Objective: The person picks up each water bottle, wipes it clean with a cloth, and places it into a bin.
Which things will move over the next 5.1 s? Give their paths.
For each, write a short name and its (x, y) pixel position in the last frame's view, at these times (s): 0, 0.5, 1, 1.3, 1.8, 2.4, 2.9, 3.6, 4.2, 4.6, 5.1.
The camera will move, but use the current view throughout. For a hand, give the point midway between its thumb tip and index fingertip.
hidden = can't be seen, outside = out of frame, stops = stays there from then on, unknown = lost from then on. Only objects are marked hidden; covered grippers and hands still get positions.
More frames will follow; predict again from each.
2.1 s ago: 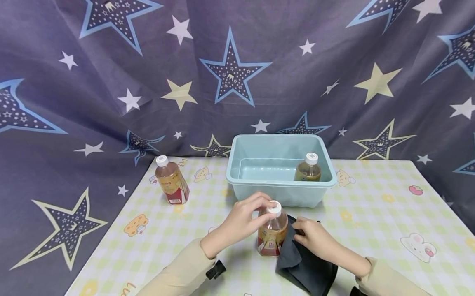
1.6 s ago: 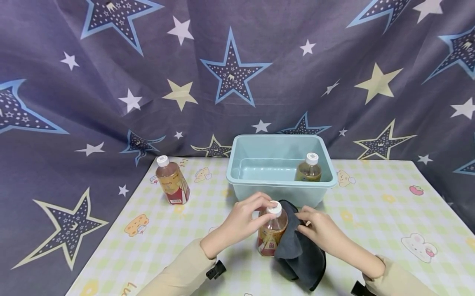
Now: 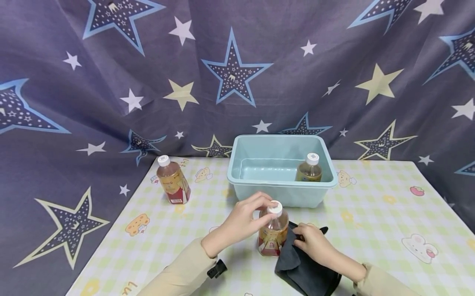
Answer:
tea bottle with white cap: (273, 231) (273, 231) (274, 210) (275, 187) (283, 154) (284, 147) (284, 158) (283, 167) (281, 171) stops
left hand: (271, 211) (269, 210) (269, 187) (271, 159) (279, 123) (281, 119) (282, 134) (280, 149) (278, 157) stops
right hand: (286, 238) (297, 236) (301, 236) (302, 238) stops

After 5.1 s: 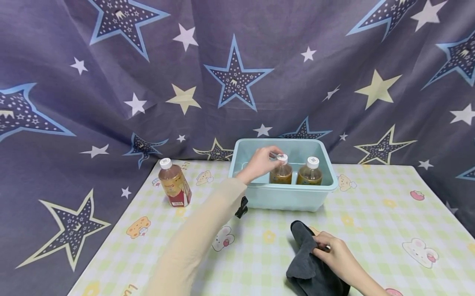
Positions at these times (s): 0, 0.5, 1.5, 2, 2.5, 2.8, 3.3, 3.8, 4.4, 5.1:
tea bottle with white cap: (174, 184) (174, 184) (174, 184) (174, 184) (174, 184) (175, 184) (176, 184) (177, 185) (191, 194) (220, 202)
left hand: (277, 158) (257, 154) (193, 152) (174, 155) (165, 159) (165, 159) (165, 161) (165, 163) (178, 168) (207, 178)

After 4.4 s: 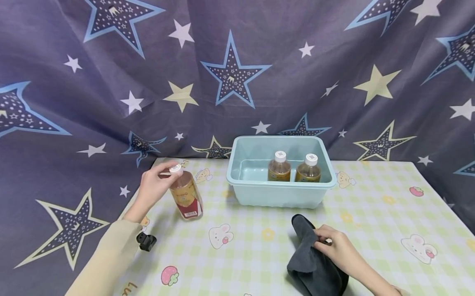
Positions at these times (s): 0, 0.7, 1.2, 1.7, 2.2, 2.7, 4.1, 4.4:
tea bottle with white cap: (186, 194) (213, 203) (235, 209) (258, 217) (267, 222) (271, 227) stops
dark gray cloth: (315, 261) (315, 258) (315, 257) (315, 257) (314, 257) (312, 255) (294, 238) (292, 240)
left hand: (175, 167) (205, 177) (231, 183) (256, 191) (266, 197) (270, 204) (272, 207) (272, 207)
right hand: (302, 237) (303, 235) (303, 234) (303, 234) (302, 233) (301, 230) (286, 214) (285, 218)

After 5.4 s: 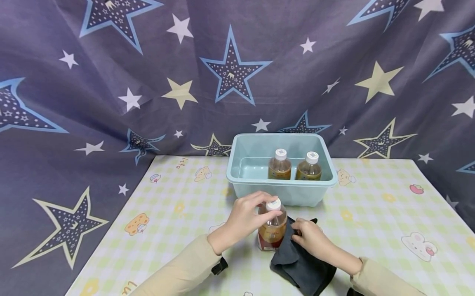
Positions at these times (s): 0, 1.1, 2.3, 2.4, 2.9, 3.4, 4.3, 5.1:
dark gray cloth: (302, 259) (298, 241) (303, 258) (303, 258) (301, 255) (295, 245) (308, 247) (306, 248)
right hand: (286, 235) (287, 214) (284, 232) (284, 232) (285, 229) (290, 220) (304, 226) (300, 226)

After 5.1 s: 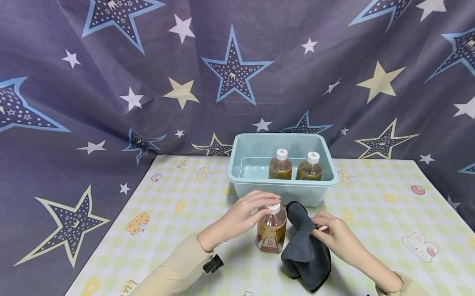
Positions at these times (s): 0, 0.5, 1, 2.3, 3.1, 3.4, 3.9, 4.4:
dark gray cloth: (307, 248) (300, 237) (295, 238) (302, 260) (297, 243) (298, 246) (301, 257) (303, 261)
right hand: (300, 226) (294, 215) (287, 215) (286, 234) (287, 218) (287, 223) (286, 234) (286, 237)

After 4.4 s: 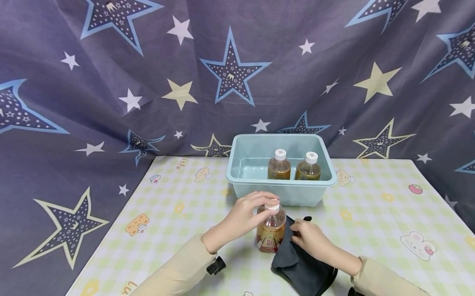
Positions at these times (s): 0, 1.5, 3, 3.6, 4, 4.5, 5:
dark gray cloth: (302, 261) (299, 255) (306, 254) (307, 253) (307, 253) (303, 250) (297, 237)
right hand: (285, 237) (284, 227) (296, 229) (299, 230) (299, 230) (297, 227) (293, 215)

